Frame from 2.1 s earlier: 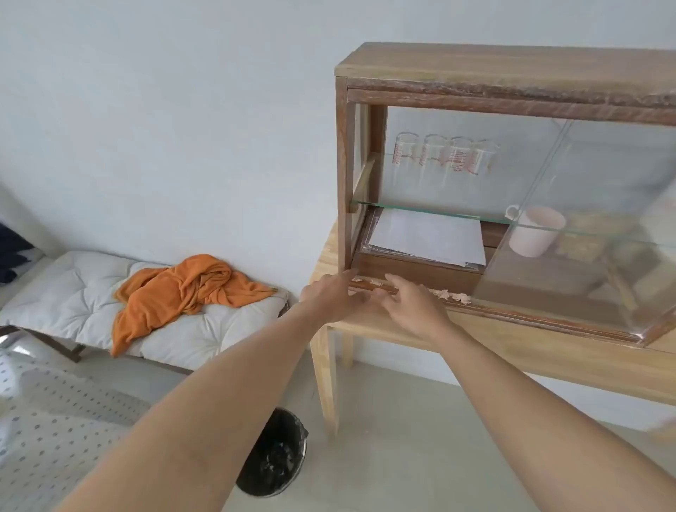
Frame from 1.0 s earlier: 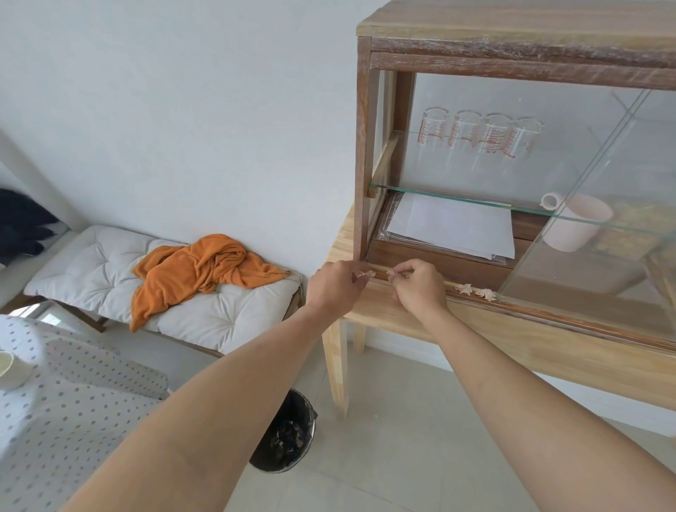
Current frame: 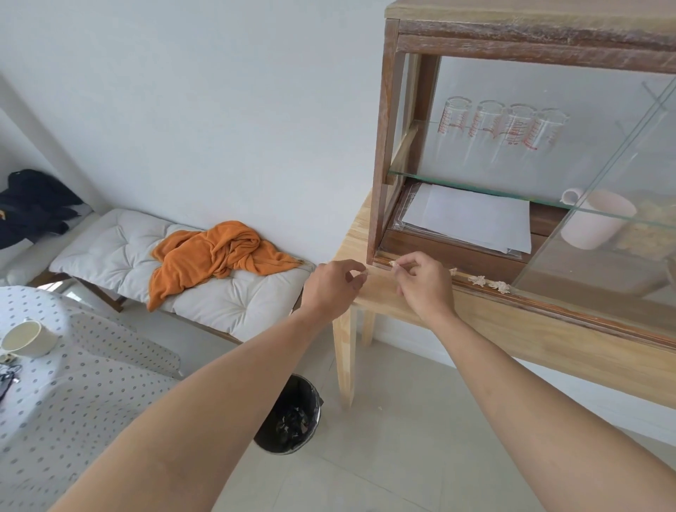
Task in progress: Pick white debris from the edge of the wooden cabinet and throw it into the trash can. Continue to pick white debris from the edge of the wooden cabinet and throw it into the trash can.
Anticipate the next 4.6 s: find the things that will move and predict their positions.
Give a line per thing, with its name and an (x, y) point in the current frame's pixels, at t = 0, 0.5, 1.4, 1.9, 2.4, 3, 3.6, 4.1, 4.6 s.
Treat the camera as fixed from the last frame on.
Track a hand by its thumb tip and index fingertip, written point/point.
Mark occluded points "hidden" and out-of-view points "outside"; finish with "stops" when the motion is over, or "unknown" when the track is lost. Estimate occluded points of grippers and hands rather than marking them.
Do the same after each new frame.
white debris scrap: (357, 273) (263, 329) hidden hidden hidden hidden hidden hidden hidden
white debris scrap: (394, 264) (304, 335) hidden hidden hidden hidden hidden hidden hidden
small white debris bits: (453, 271) (453, 271) (453, 271) (453, 271) (448, 272) (449, 272) (364, 304) (293, 330) (258, 392)
white debris scrap: (478, 281) (478, 281) (478, 281) (478, 281) (477, 281) (475, 281) (458, 282) (324, 330) (274, 389)
left hand: (364, 272)/(365, 268) (266, 328)/(270, 328) (250, 357)/(246, 346) (355, 287)/(351, 272) (437, 268)/(437, 262) (445, 268)/(445, 265) (425, 273)/(426, 278) (283, 332)/(285, 335) (242, 383)/(242, 375)
right hand: (396, 267)/(396, 269) (304, 334)/(306, 339) (281, 356)/(288, 351) (410, 306)/(411, 303) (476, 278)/(478, 271) (480, 278)/(478, 281) (462, 283)/(463, 290) (321, 332)/(328, 341) (275, 382)/(279, 379)

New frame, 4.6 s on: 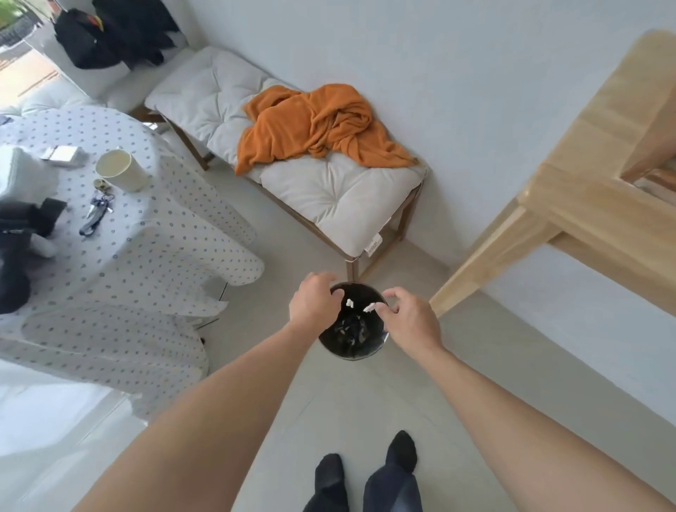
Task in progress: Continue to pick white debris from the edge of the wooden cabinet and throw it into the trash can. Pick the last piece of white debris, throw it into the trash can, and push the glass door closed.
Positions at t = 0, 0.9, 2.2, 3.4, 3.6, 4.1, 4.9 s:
white debris scrap: outside outside (510, 247) hidden hidden hidden hidden
left hand: (338, 290)/(338, 280) (607, 201)/(591, 169) (402, 227)/(394, 197) (545, 157)/(529, 121) outside outside outside
right hand: (377, 302)/(380, 298) outside (535, 255)/(527, 260) outside outside unknown

